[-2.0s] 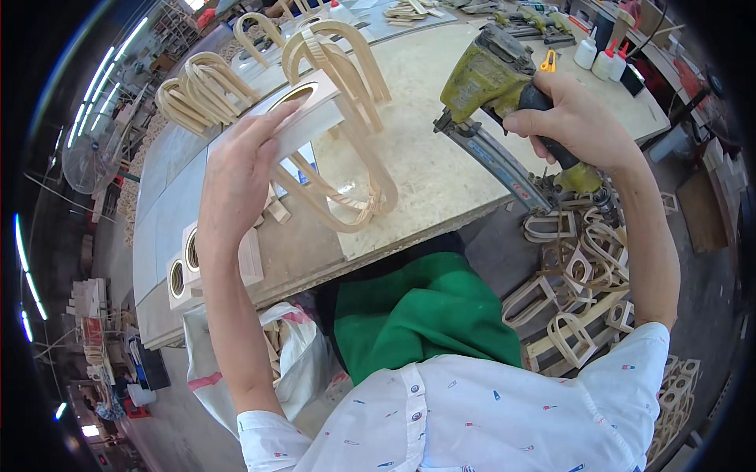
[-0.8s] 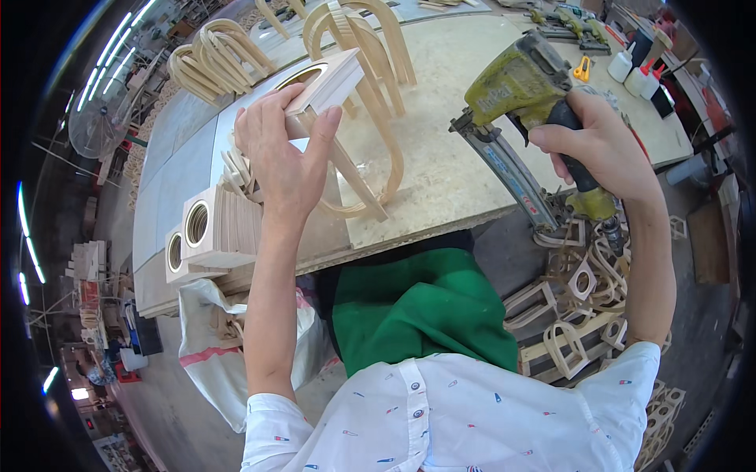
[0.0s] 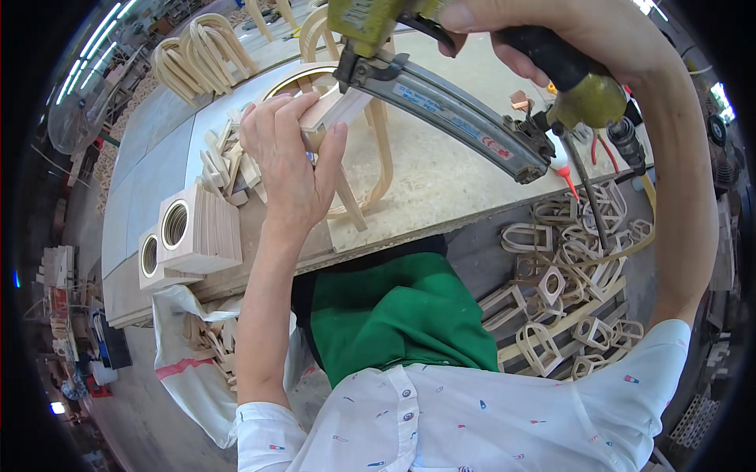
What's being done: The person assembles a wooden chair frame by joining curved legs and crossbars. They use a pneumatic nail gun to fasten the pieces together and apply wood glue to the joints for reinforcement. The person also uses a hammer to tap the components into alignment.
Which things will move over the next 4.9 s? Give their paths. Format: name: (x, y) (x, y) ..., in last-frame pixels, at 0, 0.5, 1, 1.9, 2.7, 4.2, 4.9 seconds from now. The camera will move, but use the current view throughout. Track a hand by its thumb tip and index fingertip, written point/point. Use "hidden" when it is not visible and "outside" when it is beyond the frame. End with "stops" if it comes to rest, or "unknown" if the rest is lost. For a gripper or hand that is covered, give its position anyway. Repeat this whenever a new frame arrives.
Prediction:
wooden frame with curved legs and holed square top: (340, 139) (325, 143) (329, 153) (331, 161) (344, 151) (343, 145) (350, 143)
yellow-green pneumatic nail gun: (461, 59) (436, 57) (416, 54) (413, 61) (478, 62) (517, 104) (465, 148)
left hand: (340, 128)/(315, 96) (326, 144)/(307, 112) (334, 150)/(317, 118) (344, 151)/(323, 116) (351, 138)/(349, 110) (331, 143)/(316, 98) (340, 166)/(307, 108)
right hand: (460, 13)/(482, 37) (427, 30)/(472, 50) (400, 43)/(457, 57) (420, 64)/(472, 69) (470, 32)/(496, 49) (512, 104)/(508, 91) (379, 210)/(381, 166)

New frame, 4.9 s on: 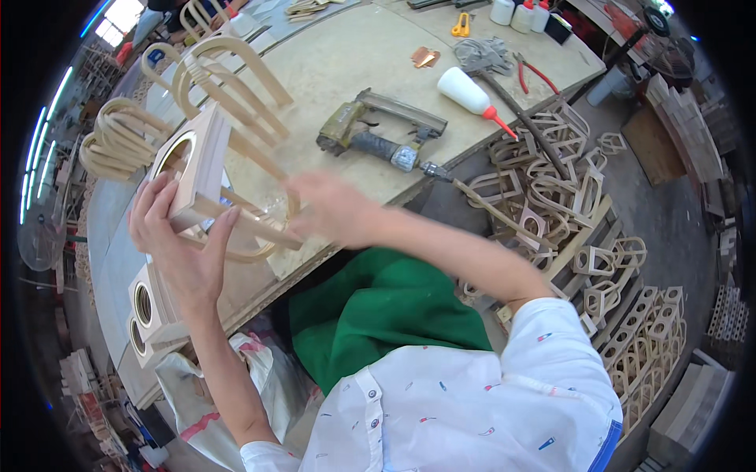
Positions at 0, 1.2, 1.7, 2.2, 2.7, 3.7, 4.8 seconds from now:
wooden frame with curved legs and holed square top: (224, 189) (215, 205) (256, 236) (228, 243) (224, 244) (223, 233) (230, 240)
dark hammer: (515, 111) (519, 84) (455, 77) (285, 179) (275, 181) (373, 114) (363, 147)
left hand: (228, 212)/(171, 181) (198, 191)/(184, 188) (213, 240)/(210, 229) (203, 257)/(200, 269) (204, 247)/(194, 270) (223, 230)/(199, 254) (241, 220)/(208, 239)
right hand: (296, 229)/(282, 186) (508, 89)/(513, 84) (459, 74)/(432, 71) (322, 156)/(306, 146) (317, 160)/(297, 124) (385, 100)/(371, 61) (373, 128)/(356, 86)

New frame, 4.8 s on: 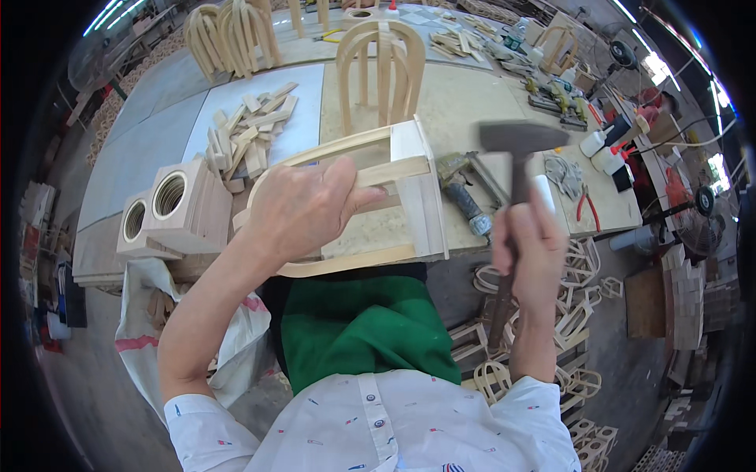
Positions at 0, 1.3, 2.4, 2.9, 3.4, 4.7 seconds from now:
wooden frame with curved legs and holed square top: (352, 203) (359, 183) (357, 124) (354, 132) (359, 130) (385, 132)
dark hammer: (517, 212) (540, 213) (565, 212) (561, 220) stops
left hand: (375, 194)/(330, 187) (350, 170)/(316, 171) (392, 126)/(388, 128) (380, 106)/(373, 115) (365, 122)/(366, 128) (360, 111)/(386, 72)
right hand: (526, 204)/(521, 166) (544, 200)/(535, 174) (557, 192)/(559, 186) (427, 188)/(425, 168) (438, 197)/(435, 180) (371, 208)/(376, 187)

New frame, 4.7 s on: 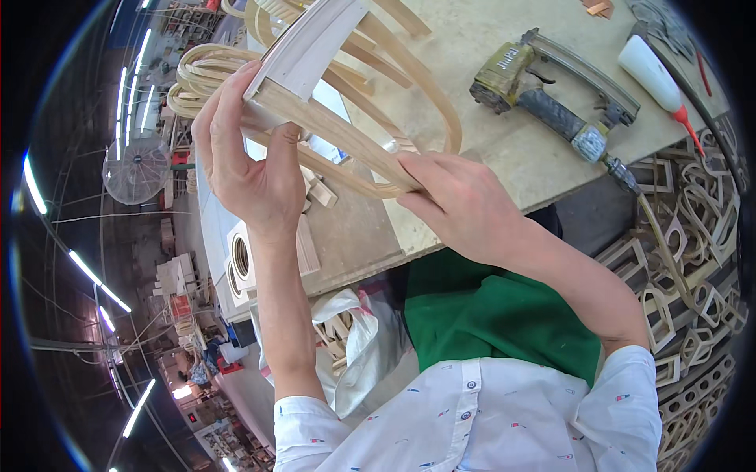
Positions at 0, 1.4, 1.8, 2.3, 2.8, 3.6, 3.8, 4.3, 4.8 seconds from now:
wooden frame with curved legs and holed square top: (348, 106) (341, 119) (319, 150) (315, 159) (322, 176) (320, 171) (317, 173) (326, 178) (303, 175)
yellow-green pneumatic nail gun: (553, 94) (547, 78) hidden outside (187, 355) (139, 311) (148, 252) (617, 135) (622, 99)
left hand: (294, 112)/(251, 67) (309, 115)/(270, 68) (330, 149)/(289, 115) (342, 165)/(302, 134) (344, 176)/(301, 152) (332, 171)/(293, 144) (333, 175)/(294, 149) (354, 189)/(322, 164) (299, 172)/(229, 148)
right hand: (407, 199)/(401, 168) (534, 110)/(534, 75) unknown

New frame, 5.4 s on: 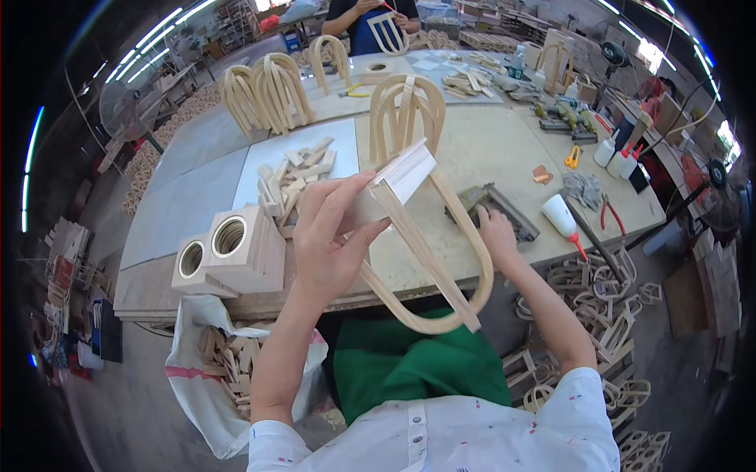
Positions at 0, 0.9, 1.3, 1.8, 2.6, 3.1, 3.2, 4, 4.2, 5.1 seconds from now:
wooden frame with curved legs and holed square top: (413, 236) (524, 293) (597, 363) (594, 384) (587, 390) (588, 409) (584, 408) (517, 430) (551, 440) hidden
left hand: (380, 223)/(367, 173) (482, 250)/(479, 202) (575, 318)/(589, 281) (591, 354)/(620, 336) (587, 381)/(599, 371) (562, 411)/(586, 391) (558, 410)/(581, 393) (475, 354)/(479, 354) (465, 333)/(468, 335) (398, 342)/(403, 334)
right hand: (480, 229)/(481, 207) (567, 371)/(560, 351) (598, 440)/(604, 421) (586, 425)/(582, 418) (571, 418)/(564, 422) (586, 408)/(573, 404) (585, 408)/(570, 405) (530, 438)/(523, 436) (558, 441)/(556, 441) (560, 369)/(549, 377)

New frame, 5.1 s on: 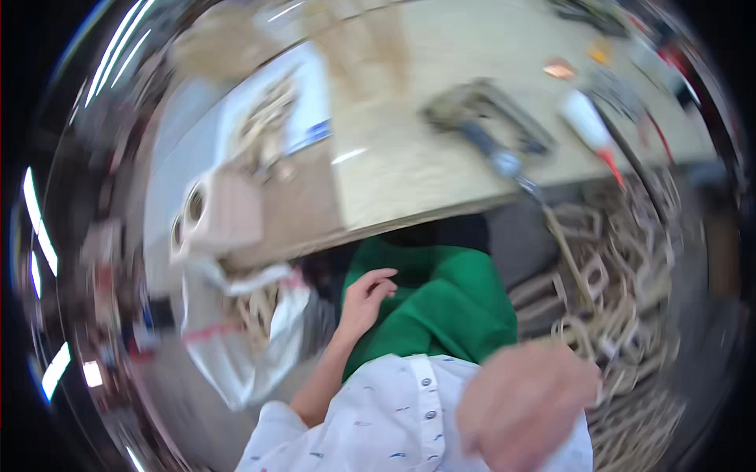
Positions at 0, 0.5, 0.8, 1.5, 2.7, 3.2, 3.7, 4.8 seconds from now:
small wooden block: hidden (274, 178) (274, 178) (286, 179) (353, 192) (339, 199) (342, 202) (338, 211)
small wooden block: hidden hidden hidden hidden (310, 151) (324, 165) (344, 173) (337, 178)
small wooden block: hidden hidden hidden hidden (257, 190) (257, 190) (257, 190) (298, 182)
left hand: (387, 285)/(393, 274) (358, 313)/(367, 300) (304, 210)/(311, 199) (283, 161)/(268, 159) (305, 164)/(295, 154) (325, 182)/(322, 166) (341, 210)/(344, 191) (330, 199)/(331, 183)
right hand: (484, 436)/(471, 434) (405, 339)/(404, 348) (405, 190)/(403, 190) (401, 189)/(400, 187) (368, 187)/(365, 180) (356, 190)/(355, 183) (357, 193)/(357, 180) (350, 205)/(350, 189)

